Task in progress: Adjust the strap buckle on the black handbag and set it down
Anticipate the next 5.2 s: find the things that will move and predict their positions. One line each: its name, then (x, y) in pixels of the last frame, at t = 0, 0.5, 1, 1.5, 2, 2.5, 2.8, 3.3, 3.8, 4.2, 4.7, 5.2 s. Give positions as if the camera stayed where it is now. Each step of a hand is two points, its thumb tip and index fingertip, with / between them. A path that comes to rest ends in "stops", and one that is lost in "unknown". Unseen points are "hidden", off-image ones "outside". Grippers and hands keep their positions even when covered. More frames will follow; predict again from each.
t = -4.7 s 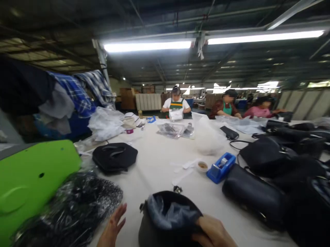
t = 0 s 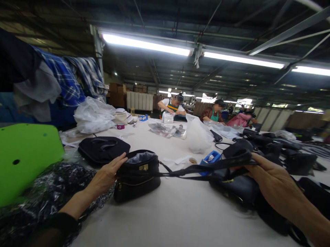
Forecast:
black handbag with gold clasp and shoulder strap: (138, 177) (121, 202) (140, 217) (168, 192) hidden hidden hidden (188, 186) (179, 196) (170, 203) (166, 207) (167, 213)
left hand: (116, 174)/(127, 159) (175, 184)/(157, 138) (142, 116)/(141, 111) (143, 122)/(144, 129) (162, 122)/(162, 124) (194, 114)/(184, 135) (218, 126)/(204, 137) (221, 141)/(206, 143) (215, 137)/(204, 142) (223, 141)/(212, 144) (204, 140)/(197, 148) (192, 150)/(184, 152)
right hand: (241, 158)/(236, 163) (182, 144)/(189, 156) (183, 159)/(184, 155) (201, 95)/(202, 107) (210, 116)/(204, 110) (239, 110)/(224, 109) (232, 114)/(220, 114) (214, 140)/(209, 133) (217, 129)/(213, 128) (208, 129)/(205, 135) (210, 121)/(207, 126) (206, 125)/(203, 121)

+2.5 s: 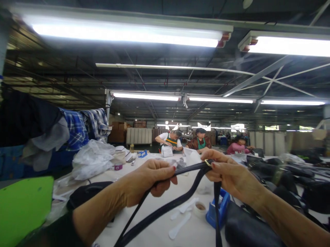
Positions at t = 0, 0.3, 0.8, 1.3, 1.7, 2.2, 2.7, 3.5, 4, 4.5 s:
black handbag with gold clasp and shoulder strap: hidden hidden (185, 243) outside outside outside outside outside outside outside
left hand: (180, 168)/(176, 184) (198, 177)/(193, 184) (206, 188)/(196, 190) (201, 184)/(194, 188) (209, 187)/(202, 190) (196, 185)/(191, 194) (188, 196)/(182, 199) unknown
right hand: (209, 163)/(203, 159) (206, 165)/(201, 163) (201, 187)/(199, 178) (204, 174)/(201, 172) (195, 177)/(195, 181) (198, 166)/(197, 170) (198, 167)/(195, 162) (196, 172)/(191, 171) (200, 173)/(194, 171) (202, 161)/(196, 157)

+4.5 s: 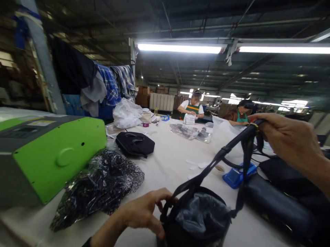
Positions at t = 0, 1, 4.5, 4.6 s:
black handbag with gold clasp and shoulder strap: (197, 221) (188, 211) hidden (186, 201)
left hand: (169, 242)/(178, 206) (159, 198)/(160, 188) unknown
right hand: (259, 124)/(247, 119) (252, 135)/(244, 131) unknown

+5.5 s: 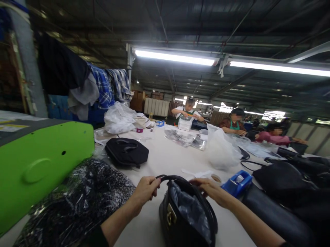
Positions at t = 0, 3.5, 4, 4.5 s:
black handbag with gold clasp and shoulder strap: (188, 215) hidden hidden (204, 239)

